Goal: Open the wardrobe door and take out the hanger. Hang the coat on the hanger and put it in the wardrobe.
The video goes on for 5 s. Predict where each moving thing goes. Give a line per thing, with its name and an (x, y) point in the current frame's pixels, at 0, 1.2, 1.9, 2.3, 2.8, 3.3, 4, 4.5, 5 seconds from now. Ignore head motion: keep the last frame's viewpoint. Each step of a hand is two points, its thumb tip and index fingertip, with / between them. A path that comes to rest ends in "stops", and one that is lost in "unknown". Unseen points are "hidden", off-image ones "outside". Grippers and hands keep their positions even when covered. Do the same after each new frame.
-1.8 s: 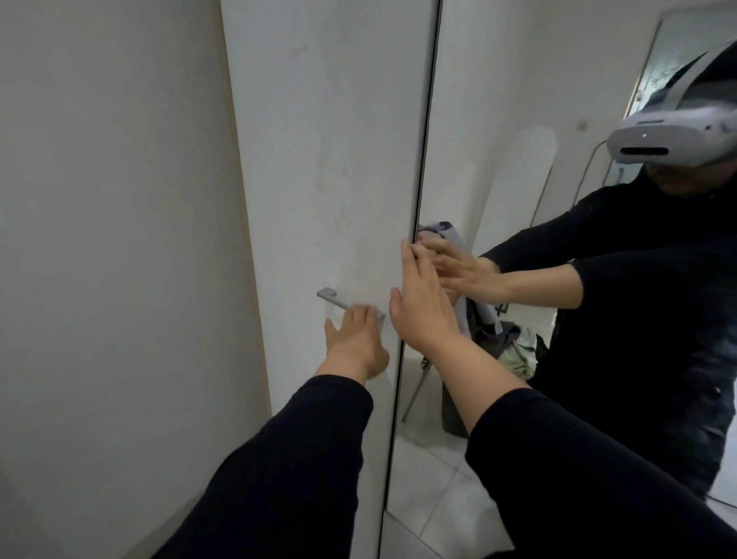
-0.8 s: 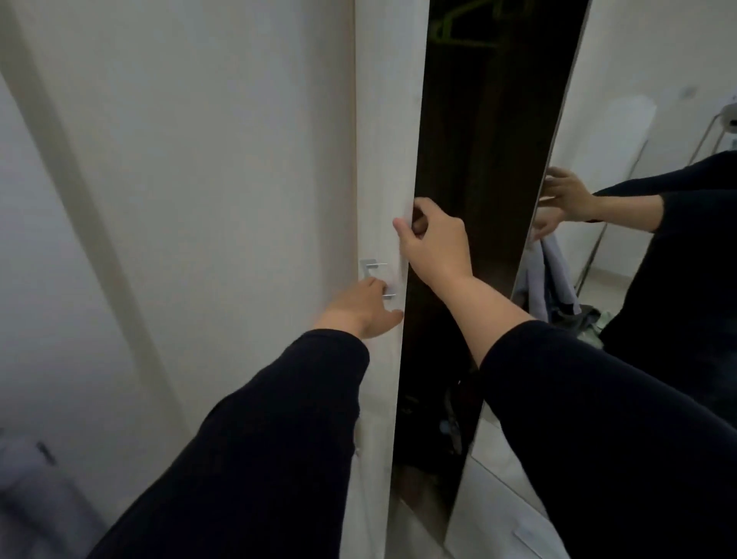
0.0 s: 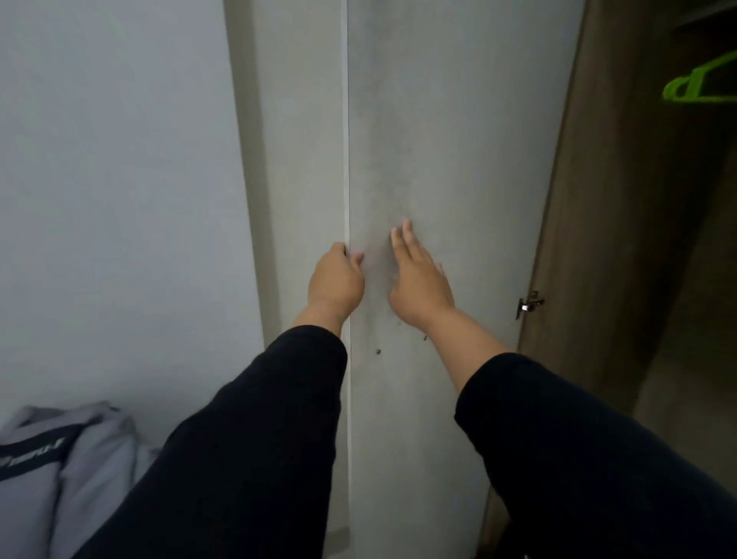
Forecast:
white wardrobe door: (443, 254) (425, 331) stops
green plastic hanger: (705, 83) (705, 83) (705, 83) (711, 79) (681, 62) (663, 106) (623, 284) (635, 362) (438, 497)
green plastic hanger: (714, 85) (714, 85) (714, 85) outside outside outside stops
left hand: (356, 249)/(353, 262) (538, 191)/(546, 176) (665, 57)/(670, 76) (721, 60)/(730, 89) (687, 54)/(687, 78) (653, 139)/(652, 161) (600, 323)/(606, 328) (566, 312)/(553, 308) (371, 428)/(353, 430)
right hand: (403, 284)/(400, 224) (632, 219)/(623, 186) (725, 85)/(725, 83) outside outside (735, 131)/outside (645, 280)/(630, 278) (639, 318)/(653, 355) (417, 459)/(422, 476)

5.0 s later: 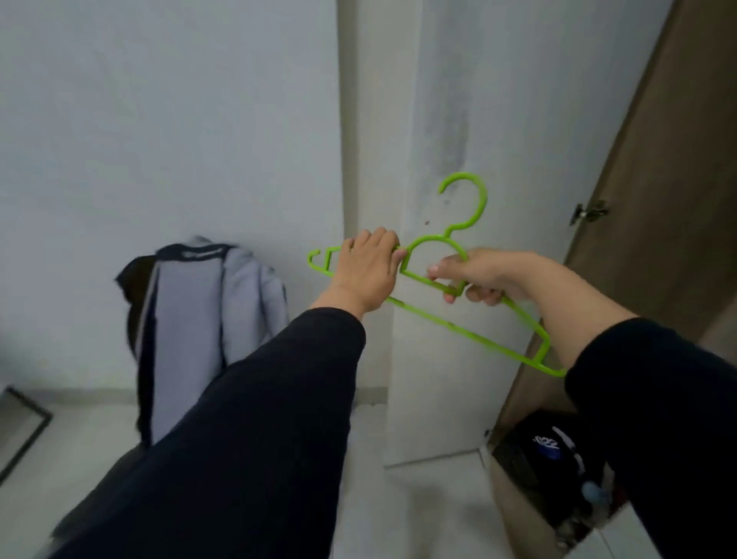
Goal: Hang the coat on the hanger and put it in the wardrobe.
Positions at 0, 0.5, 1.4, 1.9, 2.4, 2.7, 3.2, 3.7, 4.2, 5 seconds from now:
green plastic hanger: (435, 282) (260, 283) (224, 246) (219, 234) (254, 232) (277, 243) (300, 266) (444, 375) (512, 364) (611, 333)
grey and navy jacket: (207, 323) (207, 323) (156, 323) (146, 328) (191, 315) (197, 324) (214, 340) (288, 415) (372, 458) (467, 485)
left hand: (402, 245)/(390, 250) (212, 268)/(212, 257) (189, 264)/(187, 251) (178, 261)/(188, 272) (237, 279)/(205, 260) (198, 269)/(185, 265) (240, 204)/(244, 224) (360, 246)/(365, 254) (444, 248)/(458, 248) (571, 297)/(540, 236)
right hand: (428, 266)/(431, 283) (269, 287)/(272, 295) (221, 246)/(230, 260) (229, 261)/(227, 254) (266, 268)/(261, 265) (283, 273)/(278, 274) (304, 246)/(310, 284) (472, 326)/(451, 400) (533, 358)/(564, 360) (629, 273)/(593, 306)

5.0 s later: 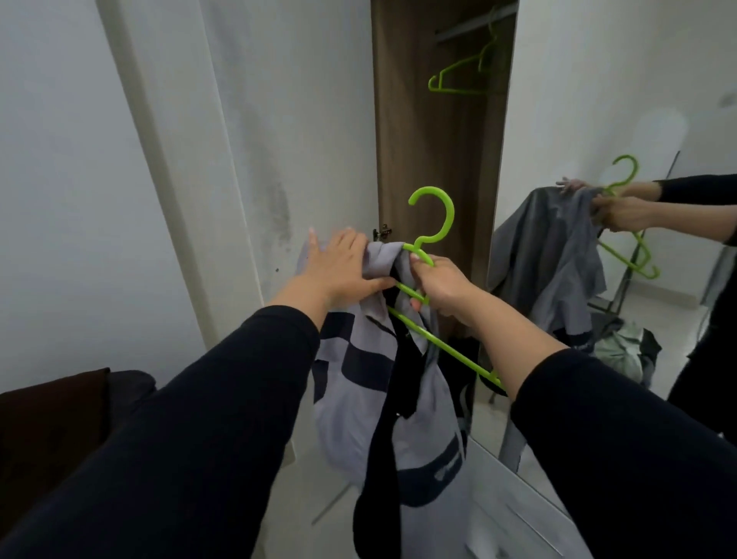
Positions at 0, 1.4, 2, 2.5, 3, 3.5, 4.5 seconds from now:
green plastic hanger: (415, 282) (316, 242) (353, 206) (393, 203) (407, 216) (408, 221) (420, 211)
grey and navy jacket: (386, 398) (340, 377) (373, 359) (404, 357) (413, 360) (407, 369) (425, 329)
left hand: (394, 276)/(366, 250) (292, 243)/(263, 247) (330, 217)/(303, 234) (369, 212)/(340, 228) (347, 206)/(342, 220) (381, 220)/(359, 217) (379, 199)/(373, 215)
right hand: (412, 254)/(404, 275) (476, 259)/(462, 262) (382, 239)/(394, 249) (419, 195)/(413, 181) (435, 193)/(419, 180) (434, 201)/(409, 149) (449, 202)/(456, 212)

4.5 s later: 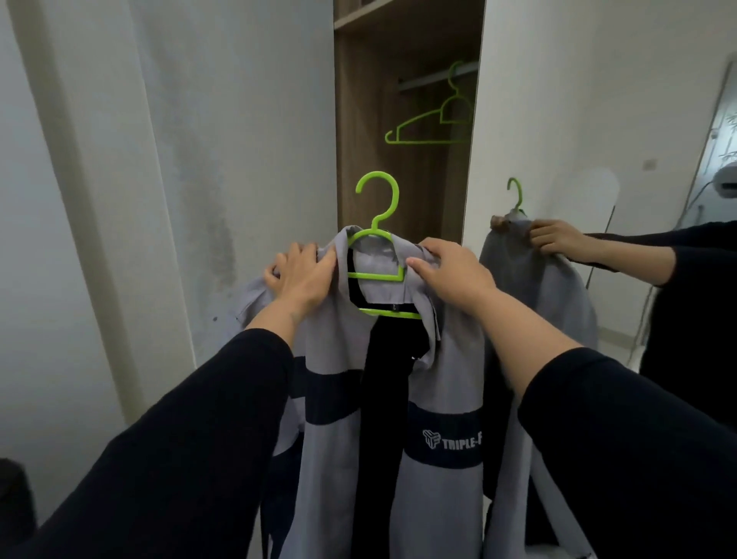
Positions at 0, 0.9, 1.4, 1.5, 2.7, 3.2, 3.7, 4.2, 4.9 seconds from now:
green plastic hanger: (377, 263) (400, 183) (443, 147) (450, 132) (479, 106) (478, 109) (478, 110) (467, 100) hidden
green plastic hanger: (443, 121) (443, 121) (443, 121) (436, 121) (489, 94) (469, 85) (455, 95) (438, 162) (349, 264)
grey and navy jacket: (380, 403) (390, 272) (439, 241) (451, 232) (485, 217) (483, 218) (482, 216) (468, 226) (433, 235)
left hand: (330, 247)/(324, 264) (391, 187)/(401, 173) (409, 142)/(420, 132) (415, 130)/(420, 114) (471, 103)/(477, 105) (444, 84)/(458, 95) (431, 82)/(449, 89) (432, 153)/(436, 156) (355, 263)/(351, 269)
right hand: (408, 255)/(416, 266) (407, 174)/(420, 181) (460, 137)/(466, 138) (466, 123)/(474, 124) (485, 105)/(494, 107) (491, 112)/(501, 107) (491, 111)/(501, 108) (460, 137)/(464, 129) (347, 231)/(343, 242)

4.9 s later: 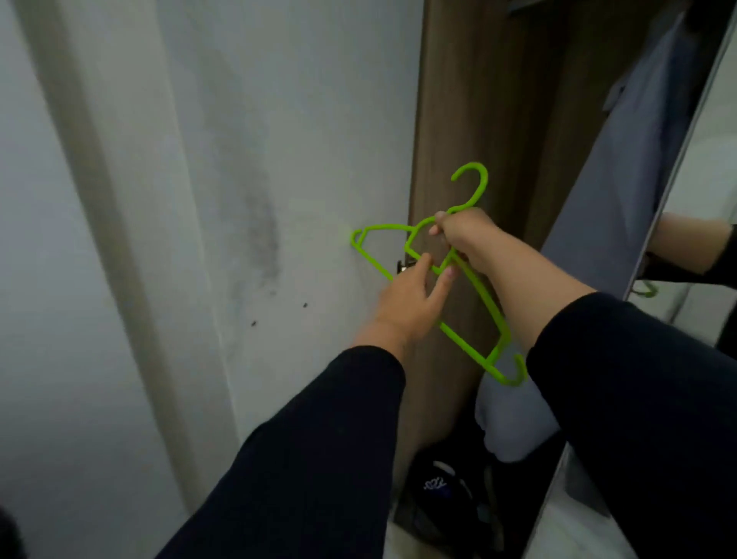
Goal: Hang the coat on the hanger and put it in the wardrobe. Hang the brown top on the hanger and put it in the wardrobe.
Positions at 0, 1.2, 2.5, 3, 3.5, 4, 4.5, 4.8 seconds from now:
green plastic hanger: (435, 265) outside outside outside outside hidden hidden hidden
left hand: (453, 268)/(439, 274) outside outside outside outside outside outside outside
right hand: (435, 216)/(431, 232) outside outside outside outside outside outside outside

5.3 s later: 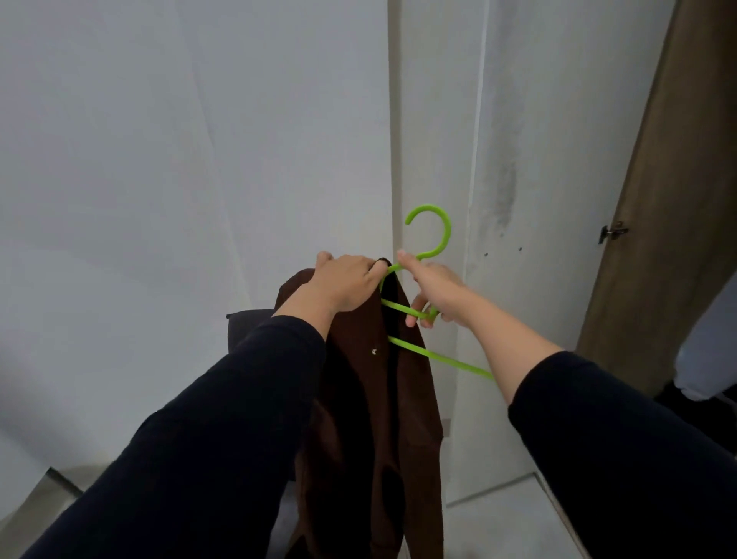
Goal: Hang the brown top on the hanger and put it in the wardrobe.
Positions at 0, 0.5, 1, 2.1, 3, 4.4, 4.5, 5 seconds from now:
green plastic hanger: (409, 300) (386, 248) (400, 242) (332, 255) (307, 267) (363, 257) (377, 254) (449, 249)
brown top: (366, 409) (367, 397) (357, 391) (373, 389) (344, 383) (396, 379) (405, 377) (428, 375)
left hand: (375, 254)/(367, 281) (344, 224)/(342, 251) (402, 217)/(355, 249) (318, 230)/(304, 248) (296, 198)/(274, 219) (346, 196)/(335, 216) (364, 193)/(354, 216) (447, 229)/(423, 233)
right hand: (398, 251)/(406, 271) (406, 291)/(416, 287) (379, 310)/(397, 317) (437, 248)/(429, 254) (432, 287)/(420, 282) (385, 252)/(390, 238) (391, 253)/(406, 236) (466, 235)/(461, 224)

